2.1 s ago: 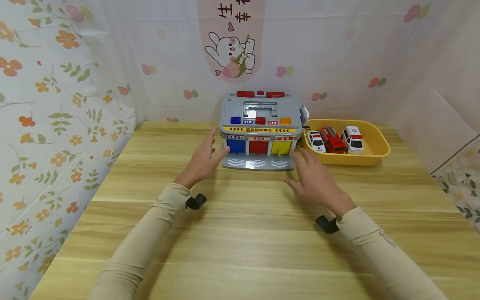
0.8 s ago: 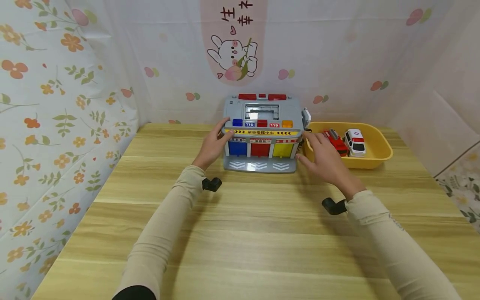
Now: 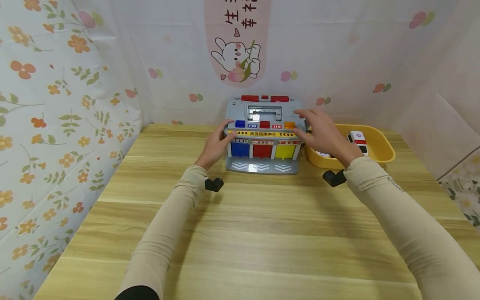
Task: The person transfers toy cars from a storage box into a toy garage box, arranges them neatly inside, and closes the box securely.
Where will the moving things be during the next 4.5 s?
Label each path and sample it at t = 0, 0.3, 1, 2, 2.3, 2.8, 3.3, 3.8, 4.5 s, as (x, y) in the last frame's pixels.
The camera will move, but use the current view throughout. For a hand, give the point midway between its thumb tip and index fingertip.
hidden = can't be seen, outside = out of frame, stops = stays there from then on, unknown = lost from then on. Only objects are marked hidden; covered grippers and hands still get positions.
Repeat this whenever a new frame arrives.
right hand: (297, 122) (292, 123) (293, 124) (293, 125) (297, 124) (315, 119) (339, 125) (355, 135) (358, 146)

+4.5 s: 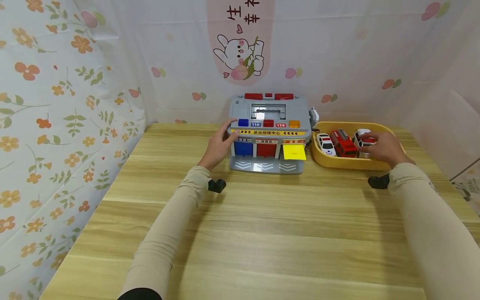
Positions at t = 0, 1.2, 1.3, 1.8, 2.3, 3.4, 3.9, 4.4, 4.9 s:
white toy ambulance: (364, 142) (364, 142) (365, 142) (366, 140) (366, 135) (348, 138) (337, 146) (327, 157) (317, 167)
right hand: (365, 144) (367, 147) (368, 147) (369, 145) (368, 138) (349, 142) (339, 152) (329, 163) (319, 173)

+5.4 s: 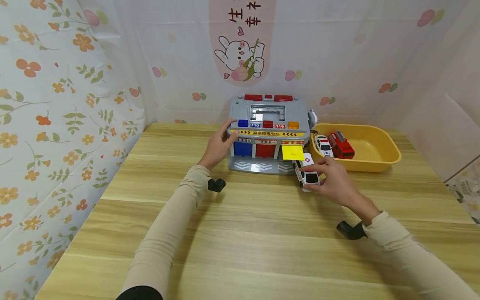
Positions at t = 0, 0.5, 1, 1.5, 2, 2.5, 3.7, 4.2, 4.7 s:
white toy ambulance: (306, 171) (297, 172) (291, 171) (289, 169) (288, 169) (288, 165) hidden hidden hidden
right hand: (306, 181) (295, 178) (289, 176) (290, 178) (289, 176) (294, 176) (295, 172) (309, 161) (313, 141)

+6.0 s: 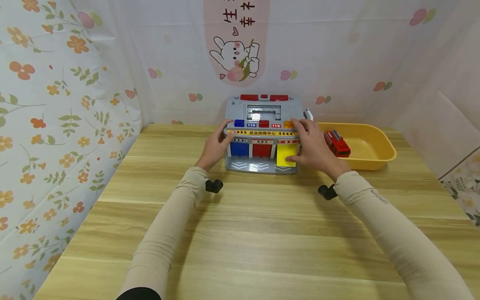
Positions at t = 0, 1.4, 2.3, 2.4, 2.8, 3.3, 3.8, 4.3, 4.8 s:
right hand: (291, 139) (288, 137) (284, 134) (281, 134) (272, 134) (270, 133) (270, 134) (271, 134) (271, 129)

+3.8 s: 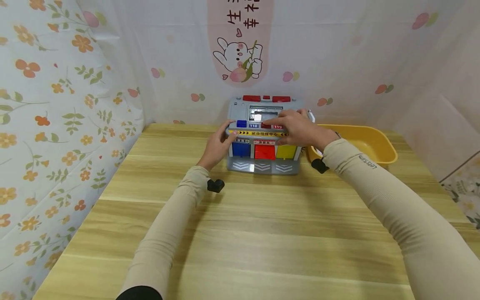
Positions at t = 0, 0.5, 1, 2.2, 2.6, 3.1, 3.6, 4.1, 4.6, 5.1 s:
right hand: (272, 135) (273, 134) (274, 130) (315, 115) (332, 124) (340, 144) (339, 151) stops

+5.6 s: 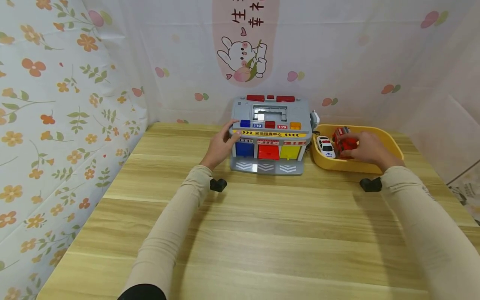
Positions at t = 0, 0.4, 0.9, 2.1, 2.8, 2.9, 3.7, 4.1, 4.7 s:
red toy fire truck: (345, 141) (345, 139) (343, 139) (325, 158) (302, 170) (297, 172) (274, 172) (271, 171) (268, 170)
right hand: (344, 147) (344, 145) (341, 145) (324, 169) (300, 181) (296, 181) (270, 181) (266, 178) (263, 174)

